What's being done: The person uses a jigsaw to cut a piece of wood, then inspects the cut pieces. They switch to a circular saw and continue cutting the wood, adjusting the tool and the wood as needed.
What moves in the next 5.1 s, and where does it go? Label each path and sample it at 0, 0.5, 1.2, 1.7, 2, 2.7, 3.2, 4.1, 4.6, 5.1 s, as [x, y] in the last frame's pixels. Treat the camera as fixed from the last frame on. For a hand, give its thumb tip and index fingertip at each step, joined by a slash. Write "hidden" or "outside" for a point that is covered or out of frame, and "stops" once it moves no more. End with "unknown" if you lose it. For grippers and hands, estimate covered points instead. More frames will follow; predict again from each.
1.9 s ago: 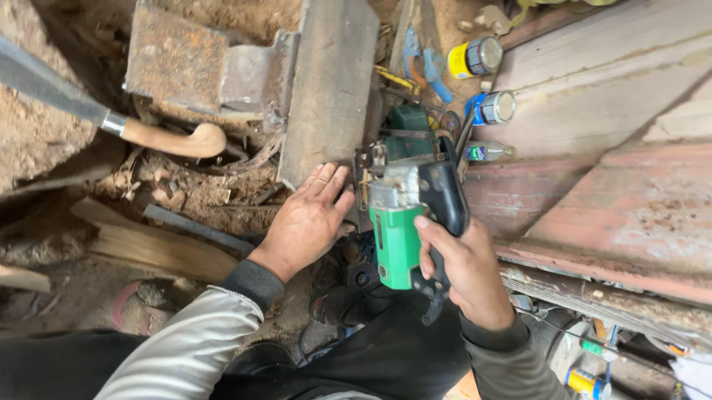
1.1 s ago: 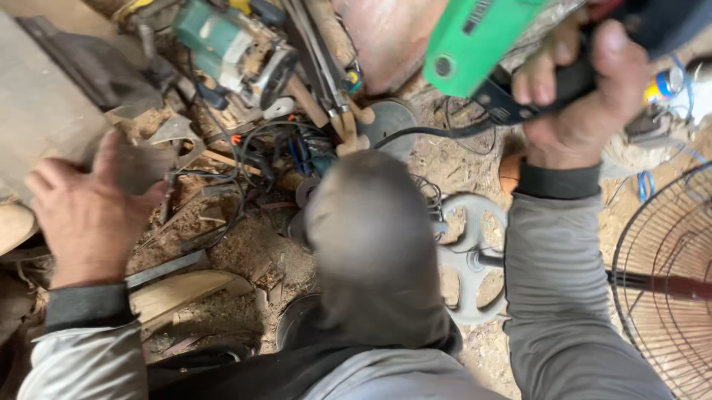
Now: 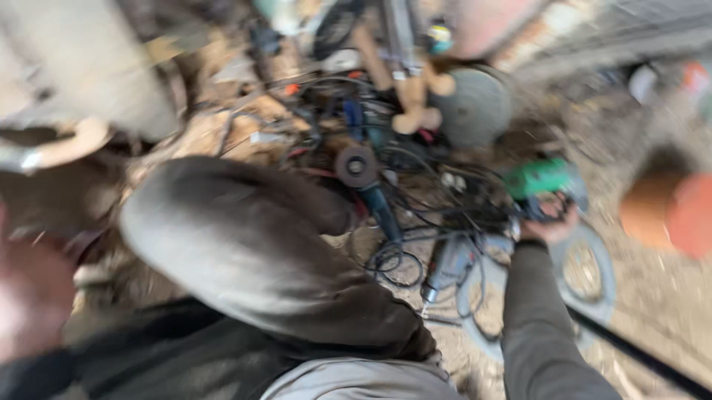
green and black jigsaw: [542, 187] [519, 186] hidden hidden hidden hidden hidden hidden hidden hidden
curved notched wooden sheath piece: [223, 217] [223, 217] [223, 217] [223, 217] [188, 219] [17, 205] [10, 193] [24, 216] [6, 226] outside
right hand: [585, 198]/[570, 188] [560, 187]/[544, 183] [29, 303]/[26, 268] outside outside outside outside outside outside outside

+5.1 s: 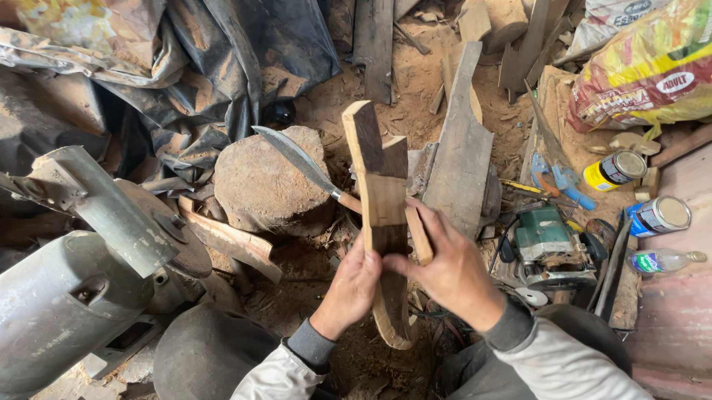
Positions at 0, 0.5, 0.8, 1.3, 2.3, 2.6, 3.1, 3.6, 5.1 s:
small flat wood block: [418, 233] [420, 213] [403, 210] [394, 223] [373, 243] [372, 245] [361, 242] [384, 242] [392, 245]
curved notched wooden sheath piece: [384, 228] [380, 238] [371, 233] [388, 250] [365, 251] [365, 253] [360, 263] [391, 214] [385, 233]
left hand: [377, 250]/[386, 212] [357, 239]/[376, 207] [379, 244]/[371, 212] [391, 253]/[388, 222] [372, 259]/[358, 223] [370, 262]/[360, 228] [356, 258]/[356, 228] [385, 259]/[365, 240] [384, 263]/[362, 238]
right hand: [392, 263]/[416, 203] [443, 216]/[452, 182] [412, 221]/[427, 198] [405, 229]/[429, 214] [380, 275]/[415, 208] [379, 278]/[412, 211] [378, 275]/[399, 215] [398, 239]/[393, 210] [385, 261]/[386, 223]

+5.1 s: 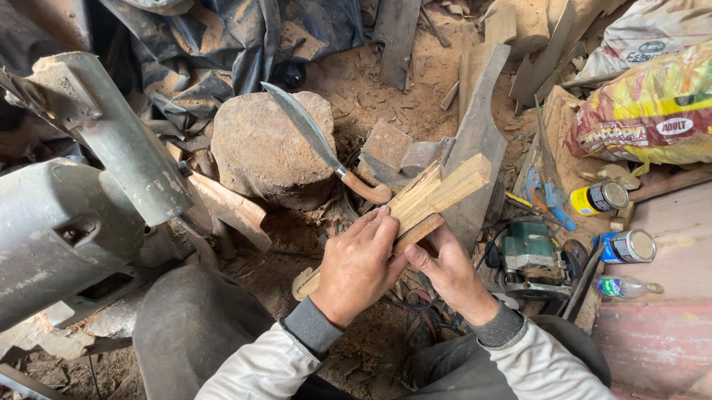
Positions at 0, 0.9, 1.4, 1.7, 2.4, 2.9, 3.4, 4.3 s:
small flat wood block: [418, 233] [419, 232] [421, 232] [429, 235] [440, 242] [443, 249] stops
curved notched wooden sheath piece: [400, 220] [401, 221] [402, 219] [408, 224] [409, 228] [411, 234] [418, 238] [426, 229]
left hand: [408, 250]/[391, 222] [407, 249]/[391, 224] [410, 253]/[397, 215] [413, 259]/[419, 201] [418, 270]/[438, 207] [426, 276]/[444, 218] [426, 284]/[443, 223] [427, 285]/[437, 218]
right hand: [412, 249]/[408, 209] [412, 244]/[408, 211] [414, 244]/[408, 211] [422, 247]/[413, 211] [431, 256]/[424, 213] [434, 260]/[426, 217] [441, 266]/[426, 219] [444, 261]/[429, 215]

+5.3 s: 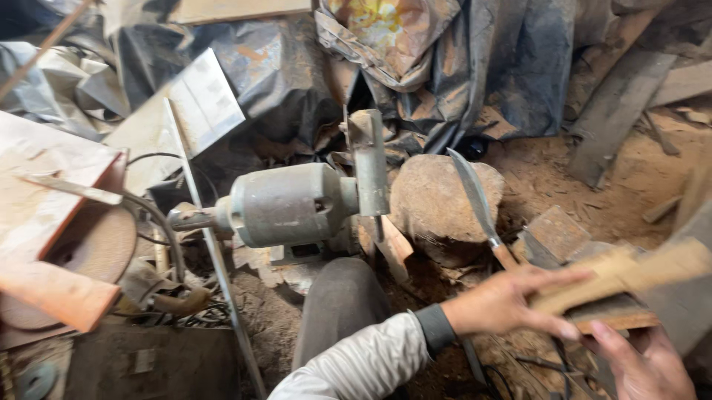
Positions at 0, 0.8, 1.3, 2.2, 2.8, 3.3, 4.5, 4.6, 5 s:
small flat wood block: [612, 316] outside outside outside outside outside outside stops
curved notched wooden sheath piece: [595, 283] [537, 278] [529, 282] [642, 353] [643, 352] [674, 344] [633, 351] stops
left hand: [569, 334]/[580, 274] [532, 251]/[537, 244] [495, 233]/[502, 231] [586, 312]/[568, 286] [573, 327]/[563, 324] [593, 333]/[588, 328] [519, 283]/[517, 286] [516, 285]/[514, 289] [544, 325]/[545, 348]
right hand: [600, 320]/[620, 284] [667, 389]/outside outside outside outside outside outside outside outside

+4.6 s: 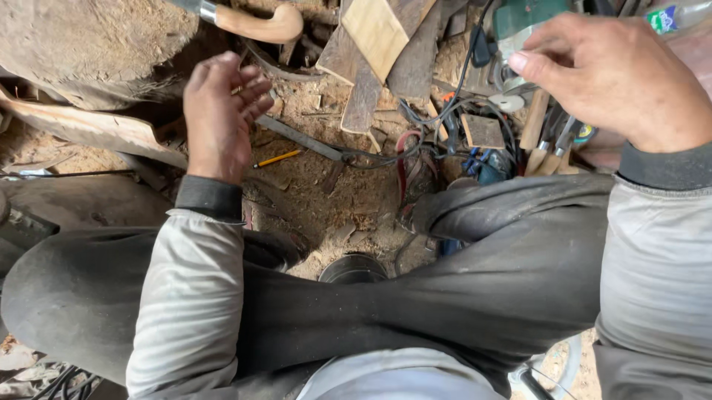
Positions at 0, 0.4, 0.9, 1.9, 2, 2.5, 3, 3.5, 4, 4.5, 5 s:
curved notched wooden sheath piece: [387, 24] [387, 24] [387, 24] outside outside [375, 27] [362, 29] [358, 25] [402, 12] [368, 18] outside
left hand: [232, 56]/[243, 60] [301, 74]/[329, 92] [322, 163]/[300, 157] [339, 37]/[309, 7] [343, 49]/[322, 9] [306, 47]/[309, 22] [303, 41]/[306, 18] [310, 14]/outside outside outside [414, 10]/outside
right hand: [511, 55]/[525, 36] [522, 32]/[541, 16] [532, 30]/[548, 13] outside outside outside outside outside outside outside outside

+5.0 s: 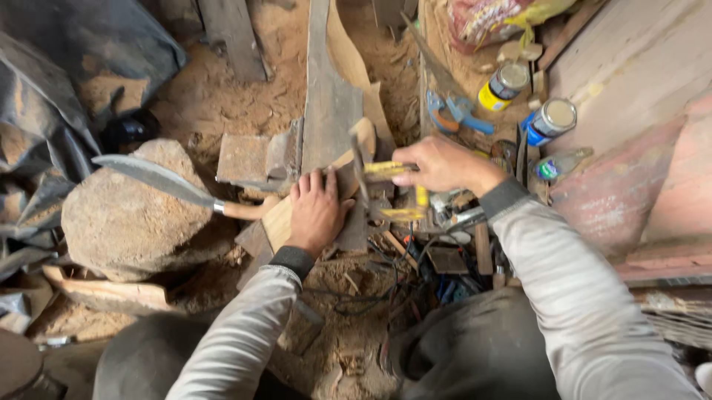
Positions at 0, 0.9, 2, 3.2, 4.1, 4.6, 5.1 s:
curved notched wooden sheath piece: [315, 200] [330, 159] [327, 169] stops
yellow C-clamp: [392, 187] [385, 91] [370, 80] [382, 76] [379, 78] [386, 77] [376, 77]
left hand: [354, 200]/[328, 161] [363, 161]/[336, 127] [349, 88]/[324, 74] [362, 56]/[367, 58] [395, 38]/[370, 55] [373, 46]/[370, 37] [326, 37]/[335, 31]
right hand: [399, 179]/[410, 167] [396, 84]/[393, 77] [377, 69]/[375, 61] [379, 67]/[379, 70] [380, 71]/[370, 58] [377, 71]/[375, 65] [376, 71]/[376, 64]

